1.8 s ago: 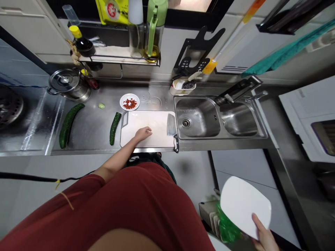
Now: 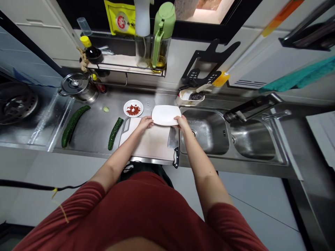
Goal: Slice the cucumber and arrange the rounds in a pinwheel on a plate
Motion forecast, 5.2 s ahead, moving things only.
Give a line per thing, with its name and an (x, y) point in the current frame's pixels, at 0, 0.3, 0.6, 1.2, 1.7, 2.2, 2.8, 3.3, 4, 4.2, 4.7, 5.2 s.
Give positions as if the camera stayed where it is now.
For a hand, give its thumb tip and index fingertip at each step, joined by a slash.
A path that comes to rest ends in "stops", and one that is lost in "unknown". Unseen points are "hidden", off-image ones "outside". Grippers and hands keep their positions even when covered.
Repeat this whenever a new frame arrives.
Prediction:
white square plate: (166, 115) (160, 111) stops
cucumber with a trimmed end: (114, 132) (114, 132) (114, 132) (114, 132) (114, 132) (114, 132) (114, 131) (114, 130) (120, 129) (133, 133) (136, 138) (134, 138)
left hand: (154, 121)/(153, 118) (149, 119)/(148, 115) (147, 118)/(147, 114) (146, 118)/(146, 114) (146, 117)/(147, 114) (147, 120)/(148, 116) (121, 123)/(117, 119) (121, 128)/(115, 124) (127, 128)/(125, 121) (138, 135)/(139, 127) (143, 140)/(145, 134) (141, 140)/(143, 133)
right hand: (174, 119)/(176, 116) (167, 116)/(170, 113) (166, 116)/(171, 113) (165, 116)/(171, 113) (166, 115)/(172, 114) (176, 126)/(177, 122) (176, 145)/(179, 142) stops

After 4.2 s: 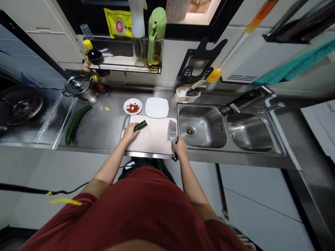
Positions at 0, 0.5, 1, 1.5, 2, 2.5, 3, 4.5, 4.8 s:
black-handled cleaver: (173, 137) (173, 136) (172, 135) (171, 136) (158, 130) (150, 130) (149, 131) (149, 131) (148, 128)
left hand: (139, 131)/(139, 124) (143, 136)/(145, 130) (141, 136)/(142, 129) (145, 136)/(147, 129) (143, 133)/(147, 129) stops
right hand: (173, 141)/(177, 137) (173, 141)/(177, 138) (173, 141)/(177, 137) (172, 139)/(173, 137) (159, 136)/(160, 134) (153, 138)/(154, 138) (154, 139)/(153, 137) (155, 140)/(152, 137) (152, 137)/(150, 133)

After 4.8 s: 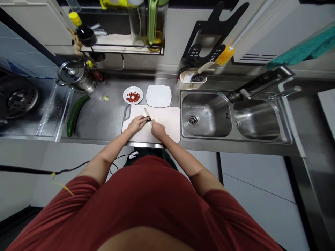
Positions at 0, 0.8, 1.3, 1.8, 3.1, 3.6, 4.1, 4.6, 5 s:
right hand: (155, 127)/(152, 123) (155, 129)/(153, 125) (157, 131)/(154, 128) (154, 128)/(152, 124) (157, 133)/(155, 130) (153, 127)/(152, 124) (156, 132)/(154, 129) (154, 129)/(153, 126) (156, 132)/(154, 129)

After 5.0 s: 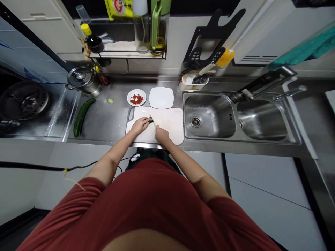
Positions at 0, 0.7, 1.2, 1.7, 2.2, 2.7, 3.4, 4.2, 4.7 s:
black-handled cleaver: (154, 123) (154, 122) (156, 125) (162, 123) (167, 122) stops
round cucumber slice: hidden hidden hidden (159, 123) (160, 123) (160, 124) (139, 112) stops
left hand: (148, 123)/(152, 119) (149, 123)/(152, 119) (149, 123)/(152, 119) (149, 124)/(151, 117) (158, 125)/(160, 120) (160, 123)/(160, 122) (137, 112)/(136, 111) (135, 110)/(137, 110) (136, 108)/(135, 106)
right hand: (159, 133)/(157, 130) (158, 131)/(156, 128) (161, 136)/(159, 132) (170, 131)/(168, 129) (171, 131)/(170, 129) stops

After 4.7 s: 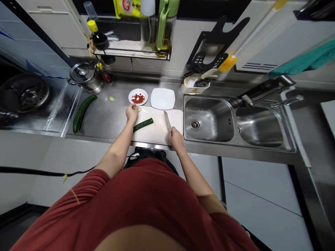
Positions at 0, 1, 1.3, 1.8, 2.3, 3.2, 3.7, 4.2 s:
black-handled cleaver: (168, 123) (155, 123) (155, 123) (155, 124) (154, 120) (154, 120) (153, 118) (154, 122)
left hand: (137, 107)/(136, 105) (151, 122)/(153, 120) stops
right hand: (171, 132)/(171, 131) (160, 131)/(158, 128) (160, 132)/(158, 129) (161, 133)/(158, 130) (159, 130)/(157, 127) (158, 130)/(156, 127) (157, 128)/(155, 125) (159, 131)/(157, 129)

